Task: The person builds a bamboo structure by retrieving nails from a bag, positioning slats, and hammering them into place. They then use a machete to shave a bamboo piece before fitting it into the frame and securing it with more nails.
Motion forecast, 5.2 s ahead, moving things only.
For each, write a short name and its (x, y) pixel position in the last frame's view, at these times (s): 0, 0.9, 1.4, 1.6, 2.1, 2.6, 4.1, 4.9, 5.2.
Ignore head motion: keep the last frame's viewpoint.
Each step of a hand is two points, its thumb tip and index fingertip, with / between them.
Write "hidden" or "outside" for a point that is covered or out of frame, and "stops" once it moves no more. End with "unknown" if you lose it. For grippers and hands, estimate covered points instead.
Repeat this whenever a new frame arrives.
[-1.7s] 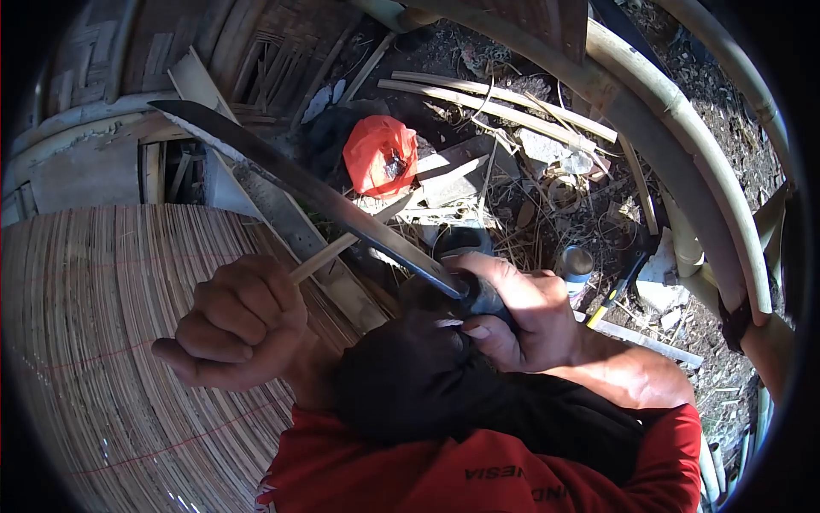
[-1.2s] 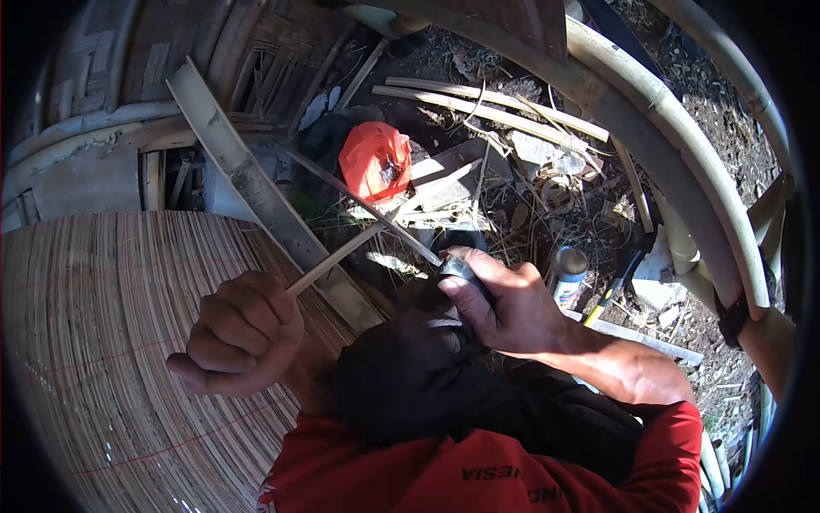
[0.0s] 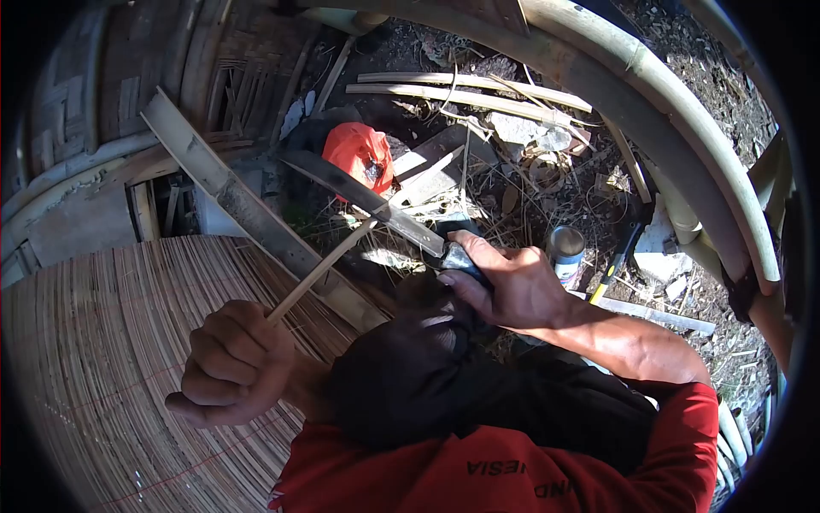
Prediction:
machete with dark handle: (395, 218) (277, 196) (313, 247) (321, 250) (427, 161) (371, 221) (369, 236) (354, 242) (345, 250)
flat bamboo slat: (369, 226) (249, 266) (213, 250) (205, 330) (306, 281) (332, 243) (351, 246) (341, 253) (351, 240)
left hand: (158, 398)/(238, 398) (494, 476)/(428, 465) (95, 405)/(98, 297) (77, 392)/(56, 309) (144, 357)/(191, 354) (149, 381)/(200, 366) (166, 393)/(223, 384) (166, 382)/(221, 379) (168, 377)/(219, 377)
right hand: (451, 285)/(456, 233) (344, 372)/(372, 296) (413, 338)/(388, 272) (413, 296)/(389, 248) (482, 233)/(481, 231) (443, 284)/(449, 274) (419, 296)/(445, 272) (420, 299)/(448, 277) (416, 304)/(442, 274)

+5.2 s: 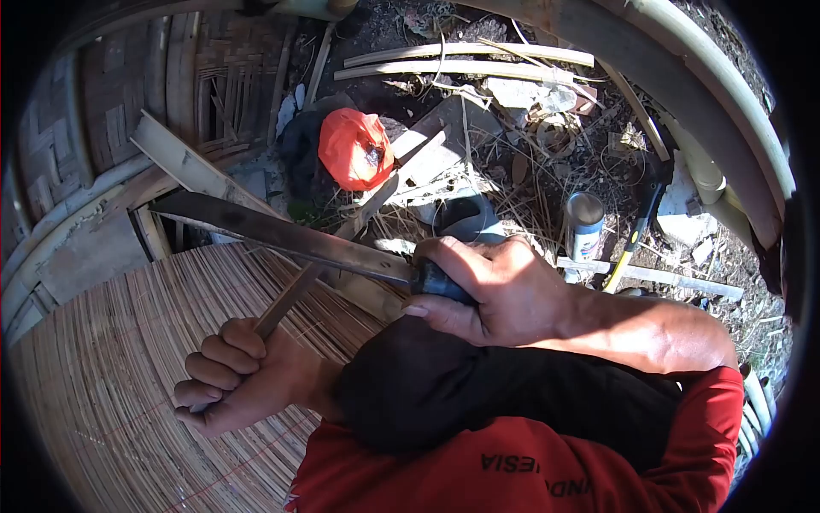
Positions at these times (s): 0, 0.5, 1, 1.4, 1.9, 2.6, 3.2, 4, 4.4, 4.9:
machete with dark handle: (333, 250) (368, 226) (349, 241) (359, 242) (333, 256) (362, 234) (359, 255) (370, 234) (390, 207) (438, 124)
flat bamboo slat: (343, 236) (346, 235) (334, 250) (334, 253) (340, 243) (339, 244) (344, 235) (342, 245) (350, 231) (339, 235)
left hand: (174, 400)/(222, 395) (174, 401)/(222, 395) (175, 402)/(226, 394) (177, 405)/(227, 398) (180, 400)/(227, 398) (176, 405)/(224, 395) (175, 404)/(223, 394) (176, 405)/(227, 396) (174, 403)/(221, 391) (164, 216)/(177, 229)
right hand: (416, 301)/(445, 262) (440, 281)/(461, 243) (429, 297)/(445, 263) (419, 311)/(439, 267) (422, 297)/(448, 265) (429, 297)/(453, 255) (435, 289)/(463, 253) (444, 275)/(467, 239) (455, 271)/(478, 234) (538, 246)/(543, 205)

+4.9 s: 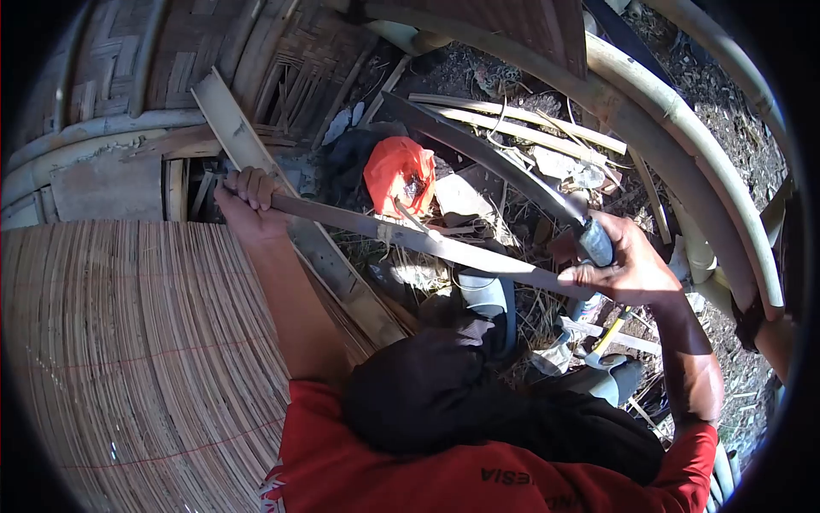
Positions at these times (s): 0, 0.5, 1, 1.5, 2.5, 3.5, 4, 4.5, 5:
machete with dark handle: (512, 173) (539, 180) (491, 195) (499, 187) (428, 247) (432, 249) (425, 253) (426, 250) (422, 257)
flat bamboo slat: (410, 239) (463, 260) (449, 248) (429, 268) (415, 249) (414, 256) (410, 257) (412, 254) (406, 259)
left hand: (220, 171)/(231, 188) (335, 131)/(348, 127) (488, 361)/(470, 337) (217, 449)/(283, 399) (200, 404)/(286, 384) (215, 399)/(293, 395) (217, 402)/(292, 393) (211, 406)/(293, 395) (211, 407)/(289, 396)
right hand: (567, 283)/(575, 253) (554, 352)/(570, 309) (488, 316)/(495, 293) (551, 269)/(547, 290) (472, 305)/(502, 314) (467, 309)/(496, 315) (467, 306)/(494, 313) (472, 303)/(501, 307) (479, 308)/(503, 302)

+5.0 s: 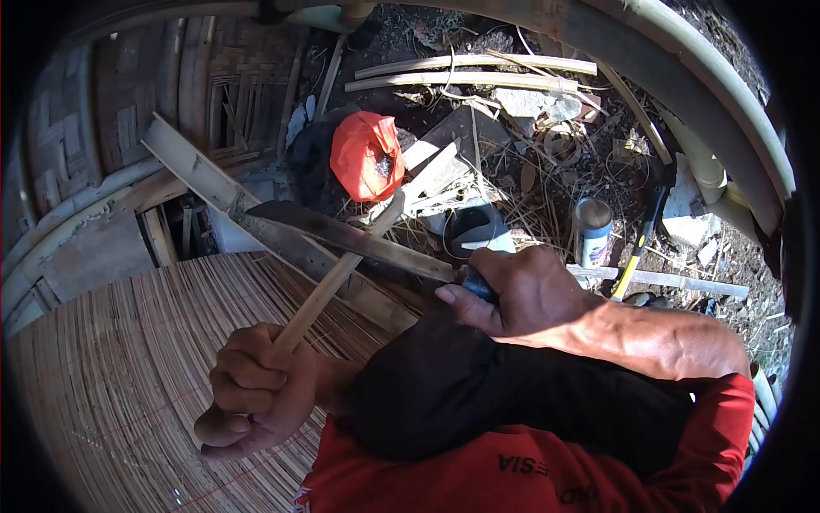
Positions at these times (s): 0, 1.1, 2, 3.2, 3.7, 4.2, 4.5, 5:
machete with dark handle: (378, 249) (399, 236) (365, 278) (365, 285) (442, 180) (459, 147) (462, 141) (475, 147)
flat bamboo slat: (352, 259) (356, 249) (352, 251) (357, 247) (360, 233) (330, 192) (337, 196) (352, 199)
left hand: (199, 452)/(254, 434) (204, 447)/(226, 408) (202, 436)/(217, 394) (209, 435)/(215, 399) (201, 423)/(179, 386) (141, 366)/(148, 332) (151, 364)/(162, 331) (165, 371)/(174, 337)
right hand: (454, 291)/(486, 276) (460, 283)/(491, 268) (435, 309)/(469, 285) (452, 295)/(486, 270) (479, 223)/(508, 226) (488, 191)/(514, 208) (483, 203)/(514, 206) (495, 189)/(524, 201)

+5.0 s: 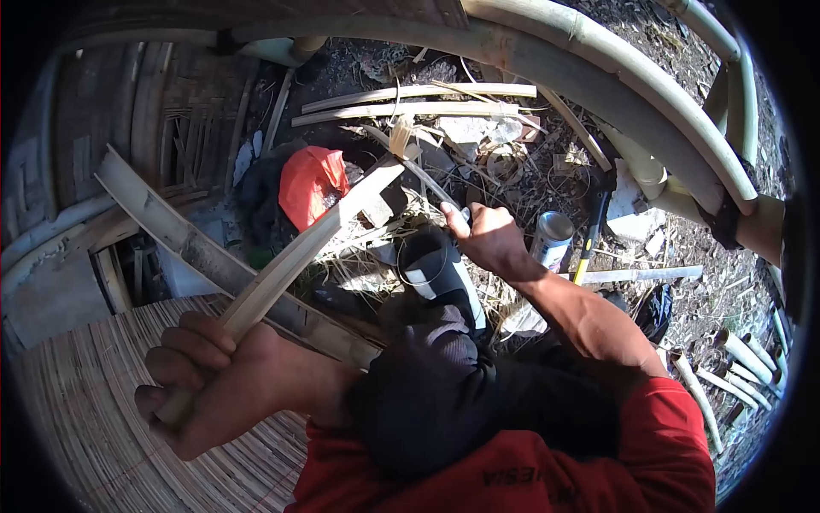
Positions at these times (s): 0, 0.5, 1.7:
machete with dark handle: (423, 176) (406, 186) (420, 185)
flat bamboo slat: (320, 231) (316, 235) (250, 238)
left hand: (148, 420)/(153, 382) (148, 423)/(171, 392) (84, 375)/(91, 376)
right hand: (444, 214)/(473, 222) (450, 219)/(474, 228) (435, 218)/(450, 173)

